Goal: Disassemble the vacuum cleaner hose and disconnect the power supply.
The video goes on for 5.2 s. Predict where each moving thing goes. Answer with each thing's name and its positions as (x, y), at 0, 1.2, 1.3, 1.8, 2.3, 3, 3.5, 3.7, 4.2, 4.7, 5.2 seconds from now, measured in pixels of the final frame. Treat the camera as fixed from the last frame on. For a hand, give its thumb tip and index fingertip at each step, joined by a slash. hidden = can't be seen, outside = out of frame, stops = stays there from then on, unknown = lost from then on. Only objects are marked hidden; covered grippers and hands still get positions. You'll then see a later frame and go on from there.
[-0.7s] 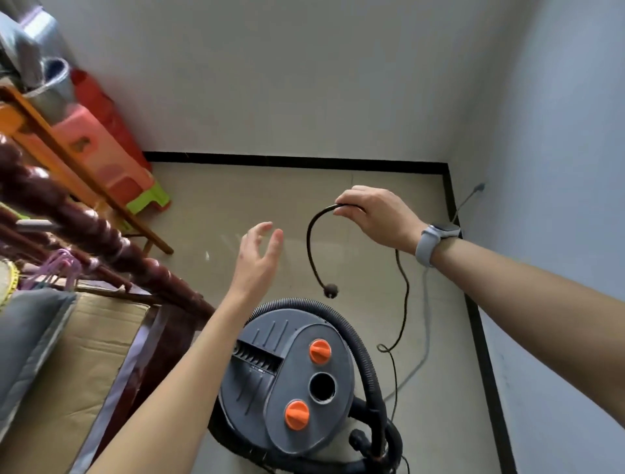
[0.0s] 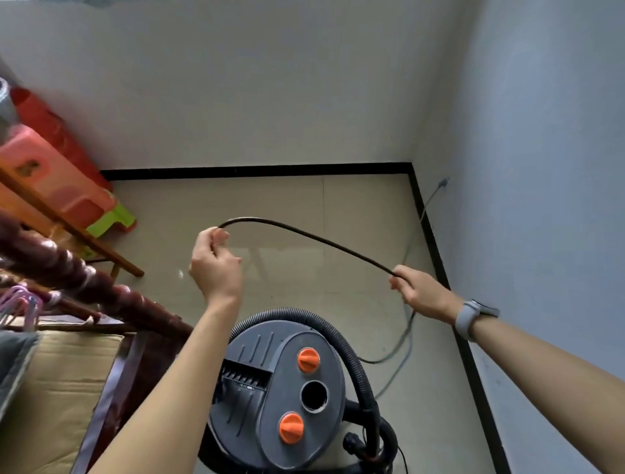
black power cord with plug: (327, 241) (449, 311) (465, 352) outside outside (22, 84) (49, 374) (66, 425) outside outside (324, 466)
left hand: (213, 232)/(224, 233) (395, 294)/(397, 295) (414, 326)/(413, 325) (531, 398)/(529, 402) (396, 114)/(409, 117) outside outside/(16, 442) outside outside outside outside
right hand: (391, 276)/(392, 288) (477, 349)/(474, 363) (501, 391)/(490, 402) outside outside (112, 97)/(118, 100) (109, 314)/(100, 307) (169, 434)/(154, 435) outside outside (354, 361)/(350, 357)

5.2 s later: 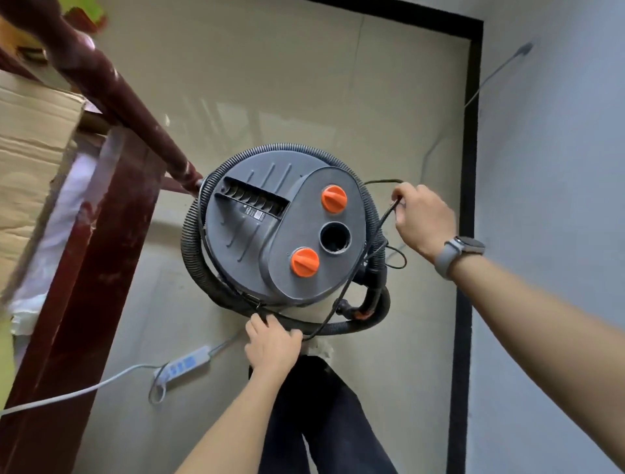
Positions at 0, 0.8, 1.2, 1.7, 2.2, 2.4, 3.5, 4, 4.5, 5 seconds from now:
black power cord with plug: (337, 303) (388, 250) (381, 211) (367, 243) (379, 233) (376, 231) (338, 21) outside outside outside
grey canister vacuum cleaner with hose: (285, 230) (285, 230) (285, 230) (285, 230) (289, 222) (288, 220) (301, 108) (302, 45) outside outside
left hand: (291, 327)/(270, 317) (272, 286)/(261, 281) (303, 233)/(282, 200) (302, 237)/(285, 201) (296, 252)/(271, 200) (263, 215)/(259, 185) (296, 91)/(272, 92) (309, 24)/(268, 11) outside outside
right hand: (402, 202)/(395, 201) (427, 202)/(421, 198) (396, 230)/(383, 224) (368, 216)/(366, 202) (285, 251)/(298, 200) (275, 262)/(292, 214) (327, 121)/(341, 81) (331, 61)/(335, 16) outside outside

